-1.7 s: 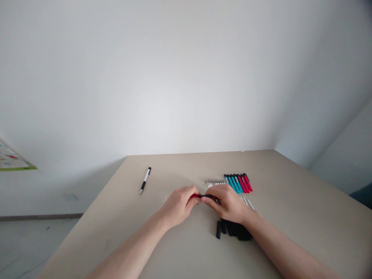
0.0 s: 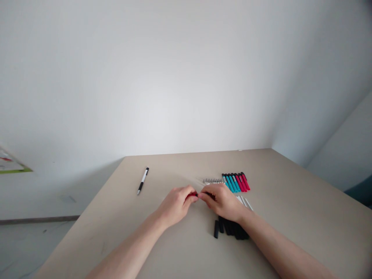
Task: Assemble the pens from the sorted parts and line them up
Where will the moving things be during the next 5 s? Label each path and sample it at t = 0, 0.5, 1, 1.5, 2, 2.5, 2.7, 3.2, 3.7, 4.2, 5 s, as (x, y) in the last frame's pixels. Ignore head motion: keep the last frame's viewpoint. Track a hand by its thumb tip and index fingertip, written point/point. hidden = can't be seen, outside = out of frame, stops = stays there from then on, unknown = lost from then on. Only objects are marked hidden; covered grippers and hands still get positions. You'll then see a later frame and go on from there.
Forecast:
red pen barrel: (192, 195) (194, 196) (191, 195) (188, 195) (183, 188) (172, 182) (174, 182) (186, 186) (189, 188) (188, 186) (189, 193)
thin black pen tube: (203, 194) (202, 194) (206, 192) (211, 189) (221, 188) (212, 195) (212, 197) (218, 188) (214, 188) (214, 190) (207, 201)
small white pen clicker piece: (207, 185) (207, 185) (207, 185) (207, 185) (207, 185) (207, 185) (207, 185) (207, 185) (206, 186) (206, 187) (195, 193)
left hand: (196, 196)/(197, 201) (195, 196)/(195, 207) (193, 196)/(196, 201) (191, 195)/(193, 200) (186, 189)/(189, 193) (171, 173)/(173, 172) (174, 172)/(176, 172) (188, 186)/(195, 189) (189, 187)/(196, 191) (189, 186)/(195, 188) (191, 194)/(194, 200)
right hand: (200, 195)/(204, 203) (202, 194)/(202, 198) (205, 192)/(199, 194) (204, 191)/(202, 193) (211, 187)/(214, 194) (206, 195)/(207, 200) (206, 198)/(207, 201) (212, 187)/(210, 186) (209, 186)/(208, 186) (207, 187)/(207, 186) (200, 195)/(197, 193)

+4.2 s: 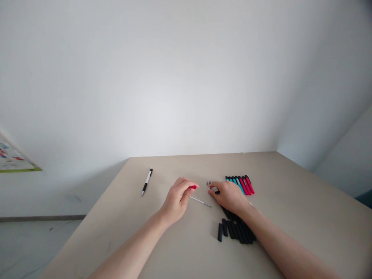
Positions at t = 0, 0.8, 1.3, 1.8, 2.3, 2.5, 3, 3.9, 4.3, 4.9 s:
red pen barrel: (192, 188) (193, 195) (196, 196) (196, 198) (197, 197) (197, 196) (199, 198) (184, 184) (185, 185) (185, 189)
thin black pen tube: (217, 192) (210, 203) (210, 203) (210, 203) (210, 204) (213, 202) (216, 197) (208, 192) stops
white ink refill: (200, 201) (200, 201) (200, 201) (200, 201) (200, 201) (200, 201) (198, 201) (195, 201) (196, 196) (200, 188)
small white pen clicker piece: (209, 189) (199, 195) hidden hidden hidden hidden hidden hidden hidden hidden
left hand: (193, 188)/(199, 190) (195, 196)/(198, 202) (193, 197)/(199, 194) (186, 199)/(199, 188) (188, 199)/(200, 188) (192, 196)/(203, 184) (200, 199)/(209, 195) (186, 185)/(191, 183) (184, 187)/(192, 182) (187, 190)/(191, 180)
right hand: (211, 189)/(210, 188) (203, 197)/(201, 195) (203, 196)/(201, 195) (203, 196)/(202, 196) (203, 197)/(202, 196) (204, 196)/(203, 197) (203, 194)/(206, 197) (206, 196)/(205, 195) (210, 194)/(209, 199) (213, 185)/(213, 191)

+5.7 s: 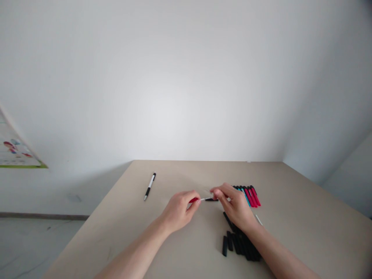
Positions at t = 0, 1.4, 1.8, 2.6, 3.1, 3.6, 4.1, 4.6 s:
thin black pen tube: (212, 200) (203, 200) stops
right hand: (213, 192)/(211, 197) (208, 198)/(205, 202) (208, 197)/(207, 201) (209, 200)/(207, 204) (208, 200)/(216, 213) stops

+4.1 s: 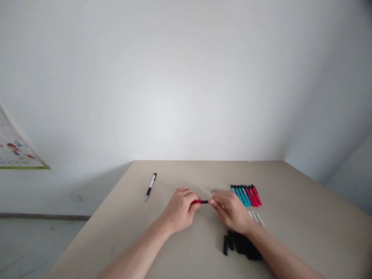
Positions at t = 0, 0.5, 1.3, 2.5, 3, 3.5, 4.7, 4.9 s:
black rubber pen grip: (226, 245) (226, 245) (226, 245) (226, 245) (218, 235) (213, 194) (217, 196) (213, 198)
right hand: (210, 200)/(220, 212) (210, 200)/(219, 212) (211, 200)/(219, 212) (233, 217)/(229, 218) (220, 233)/(220, 234) (214, 194)/(212, 198) (217, 197)/(215, 197) (213, 200)/(209, 199)

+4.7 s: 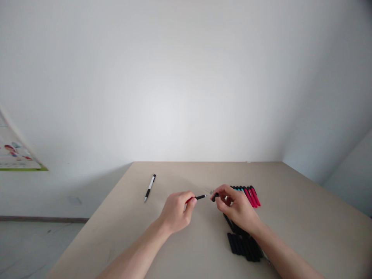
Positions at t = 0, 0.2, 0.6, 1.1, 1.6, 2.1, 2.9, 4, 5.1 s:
red pen barrel: (191, 200) (191, 199) (191, 200) (192, 201) (193, 202) (194, 202) (196, 206) stops
thin black pen tube: (200, 197) (200, 197) (200, 198) (201, 199) (202, 200) (202, 202) (203, 206) (204, 202) hidden
black rubber pen grip: (216, 197) (212, 199) (215, 197) (216, 194) (215, 198) (215, 200) (212, 204) (210, 202) (209, 204)
left hand: (194, 199)/(194, 208) (194, 200)/(194, 208) (194, 200)/(194, 207) (194, 202)/(195, 208) (195, 202)/(197, 208) (194, 203)/(197, 210) (197, 208)/(204, 203) (194, 205)/(190, 213) (193, 204)/(192, 213)
right hand: (216, 199)/(214, 198) (213, 201)/(209, 200) (213, 198)/(209, 197) (213, 196)/(212, 195) (211, 200)/(209, 198) (210, 202)/(208, 201) (205, 207)/(203, 206) (209, 203)/(211, 210) (212, 204)/(217, 216)

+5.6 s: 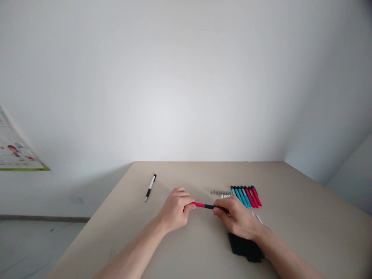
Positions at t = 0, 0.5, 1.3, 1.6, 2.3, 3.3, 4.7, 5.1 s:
red pen barrel: (198, 205) (199, 204) (191, 194) (195, 199) (196, 203) stops
black rubber pen grip: (211, 207) (211, 208) (202, 191) (205, 197) (205, 200) stops
silver cone pen tip: hidden hidden (229, 193) (229, 193) (229, 193) (229, 193) (231, 192) (221, 189)
left hand: (194, 203)/(193, 212) (194, 201)/(195, 207) (186, 197)/(192, 199) (197, 200)/(195, 207) (196, 203)/(192, 213) stops
right hand: (215, 208)/(222, 220) (213, 210)/(220, 222) (233, 186)/(233, 191) (231, 193)/(228, 194) (226, 215)/(232, 217) (231, 198)/(234, 203) (232, 190)/(230, 193) (225, 187)/(224, 191)

